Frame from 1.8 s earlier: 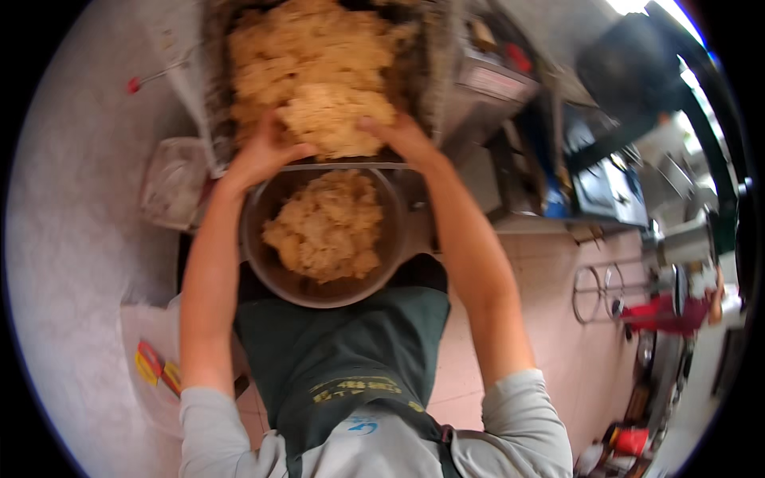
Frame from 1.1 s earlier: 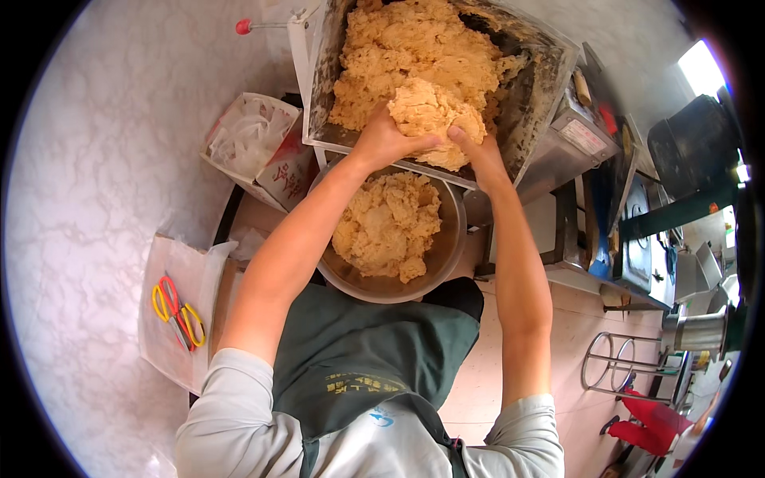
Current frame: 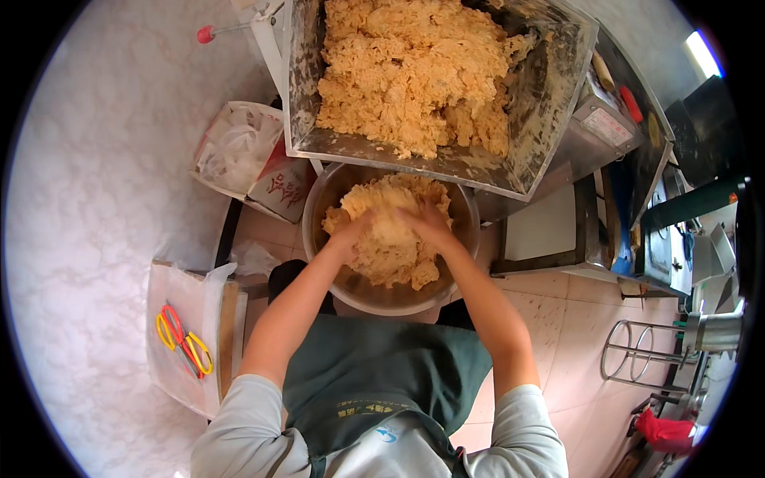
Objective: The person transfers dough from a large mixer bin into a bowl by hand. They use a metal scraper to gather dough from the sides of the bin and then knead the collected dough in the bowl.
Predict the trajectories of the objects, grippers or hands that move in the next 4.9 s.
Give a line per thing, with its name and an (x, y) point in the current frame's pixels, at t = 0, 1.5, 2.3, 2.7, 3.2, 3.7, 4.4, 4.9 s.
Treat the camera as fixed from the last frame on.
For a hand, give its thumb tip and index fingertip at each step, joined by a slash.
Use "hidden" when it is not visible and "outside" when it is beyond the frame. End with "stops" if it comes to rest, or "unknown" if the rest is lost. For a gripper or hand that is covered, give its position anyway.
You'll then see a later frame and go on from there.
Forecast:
metal mixer bin: (428, 78) (428, 78) (428, 78) (422, 66) (427, 61) (423, 58) (426, 56) (419, 67)
round lump of dough: (387, 217) (407, 217) hidden hidden hidden hidden hidden hidden
oblong lump of dough: hidden hidden hidden hidden hidden (459, 83) (456, 106) (426, 124)
left hand: (370, 209)/(364, 217) (395, 218)/(407, 210) (451, 77)/(492, 63) (448, 83)/(490, 66) (424, 66)/(467, 48) (398, 113)/(433, 92) (455, 125)/(450, 87) (404, 156)/(429, 123)
right hand: (395, 211)/(418, 193) (425, 231)/(421, 220) (521, 44)/(521, 25) outside outside outside outside (504, 0)/outside

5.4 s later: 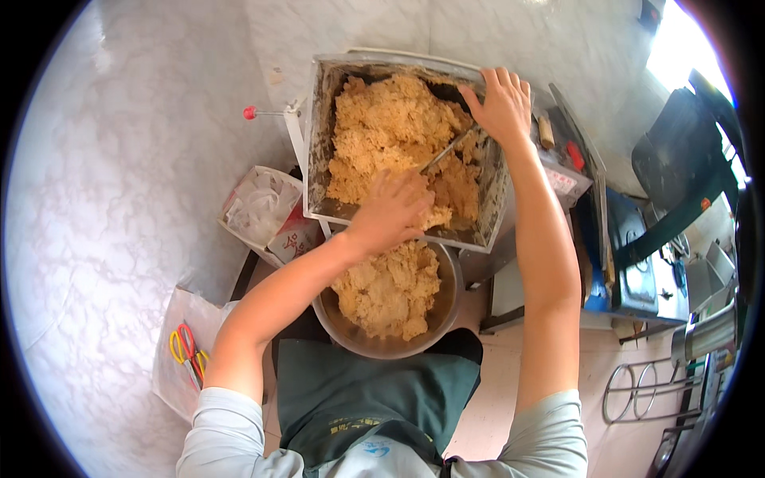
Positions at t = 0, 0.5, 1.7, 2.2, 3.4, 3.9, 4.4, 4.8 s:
oblong lump of dough: (406, 201) (405, 196) (403, 193) (407, 198) (384, 313) (378, 324) (380, 322) hidden
left hand: (419, 230)/(434, 193) (380, 176)/(356, 157) (411, 196)/(381, 156) (413, 208)/(388, 165) (368, 324)/(356, 293) (359, 330)/(364, 312) (390, 269)/(391, 265) (386, 188)/(392, 170)
right hand: (466, 85)/(484, 73) (466, 109)/(486, 84) (402, 233)/(423, 193) (409, 238)/(428, 191) (400, 330)/(410, 303) (393, 340)/(394, 328) (406, 314)/(402, 309) (440, 230)/(435, 218)

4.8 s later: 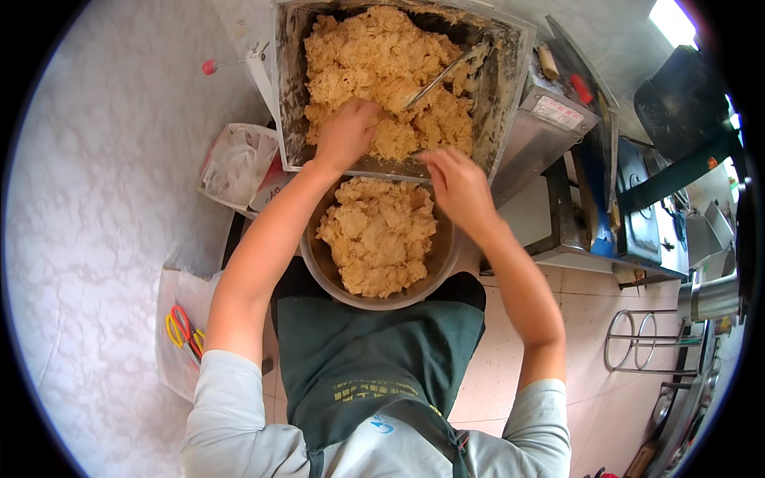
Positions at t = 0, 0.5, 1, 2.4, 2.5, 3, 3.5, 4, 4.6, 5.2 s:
large lump of dough: hidden hidden hidden hidden hidden (382, 54) (380, 52) (385, 55) (378, 61) (387, 76)
left hand: (371, 129)/(375, 109) (387, 105)/(402, 92) (393, 104)/(408, 93) (381, 71)/(388, 57) (363, 50)/(360, 36) (358, 15)/(357, 19) (362, 10)/(358, 18) (366, 12)/(359, 20) (361, 20)/(355, 24) (358, 44)/(358, 40)
right hand: (434, 170)/(428, 157) (443, 3)/outside (457, 11)/(470, 3) (454, 8)/(472, 7) (453, 7)/(472, 6) (458, 9)/(469, 4) (458, 8)/(471, 5) (458, 8)/(470, 3) (451, 6)/(472, 7) (452, 9)/(474, 11)

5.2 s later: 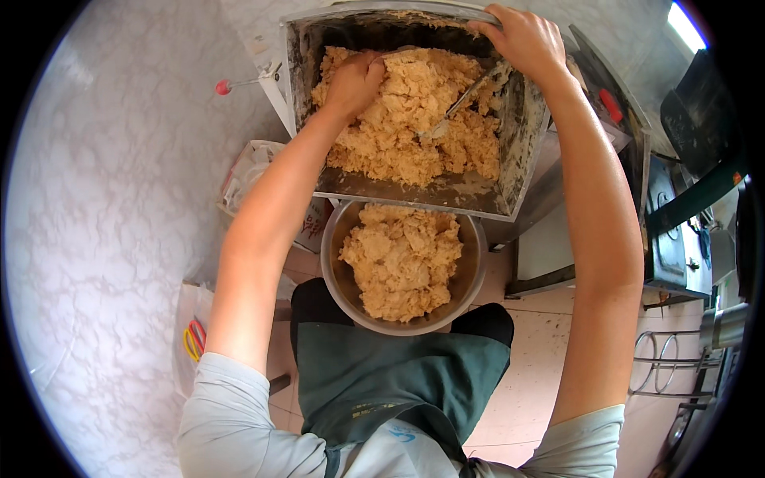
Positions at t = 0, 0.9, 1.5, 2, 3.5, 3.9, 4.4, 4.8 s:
large lump of dough: (409, 93) (396, 92) (395, 102) (385, 118) (414, 139) stops
left hand: (378, 60)/(378, 55) (364, 147)/(332, 121) (350, 139)/(326, 121) (344, 137)/(324, 113) (365, 149)/(332, 124) (369, 147)/(343, 124) (398, 162)/(354, 133) (390, 161)/(351, 136)
right hand: (474, 20)/(497, 22) (420, 31)/(443, 43) (405, 50)/(437, 57) (397, 91)/(427, 69) (475, 152)/(482, 142) (456, 149)/(469, 134) (447, 168)/(471, 137) unknown

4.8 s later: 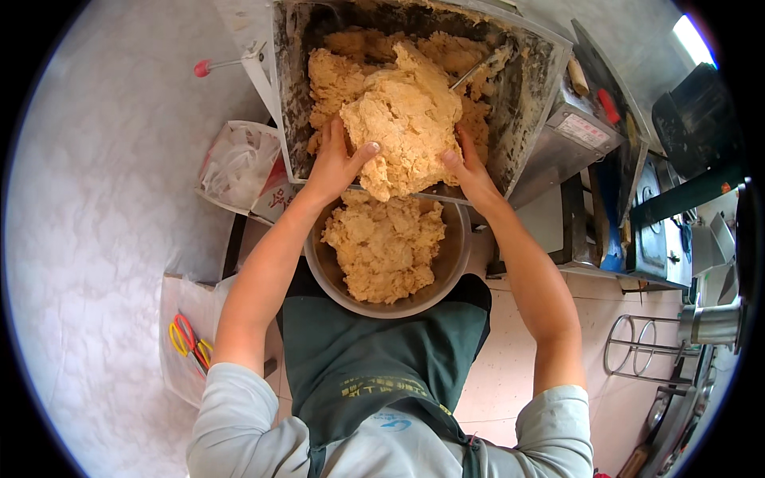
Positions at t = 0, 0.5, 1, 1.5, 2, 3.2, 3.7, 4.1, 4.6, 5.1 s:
large lump of dough: (402, 125) (405, 138) (401, 156) (401, 144) (401, 143) (402, 242) (406, 247) (405, 246) (396, 250) (390, 253)
left hand: (378, 146)/(336, 117) (378, 163)/(339, 127) (376, 180)/(350, 138) (377, 178)/(350, 123) (381, 174)/(358, 136) (391, 257)/(368, 223) (414, 242)/(391, 209) (415, 247)/(405, 211) (363, 225)/(382, 201) (365, 215)/(372, 202)

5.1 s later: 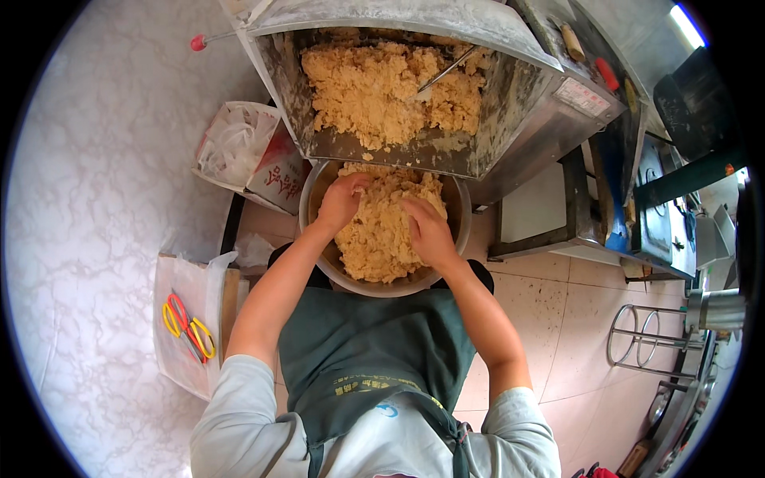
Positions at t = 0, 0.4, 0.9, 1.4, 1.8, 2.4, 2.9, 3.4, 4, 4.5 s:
small handful of dough: hidden hidden hidden (339, 62) (352, 56) (358, 205) (336, 192) (355, 180) stops
left hand: (359, 193)/(366, 179) (373, 161)/(380, 140) (310, 82)/(350, 41) (321, 68)/(346, 44) (338, 69)/(356, 33) (358, 219)/(358, 182) (339, 209)/(327, 181) (390, 91)/(426, 51) (398, 78)/(420, 51) (414, 72)/(426, 49)
right hand: (412, 218)/(403, 202) (441, 65)/(437, 47) outside/(454, 9) outside/(454, 11) outside/(454, 13) outside/(453, 12) outside/(458, 15) (417, 35)/(433, 10) stops

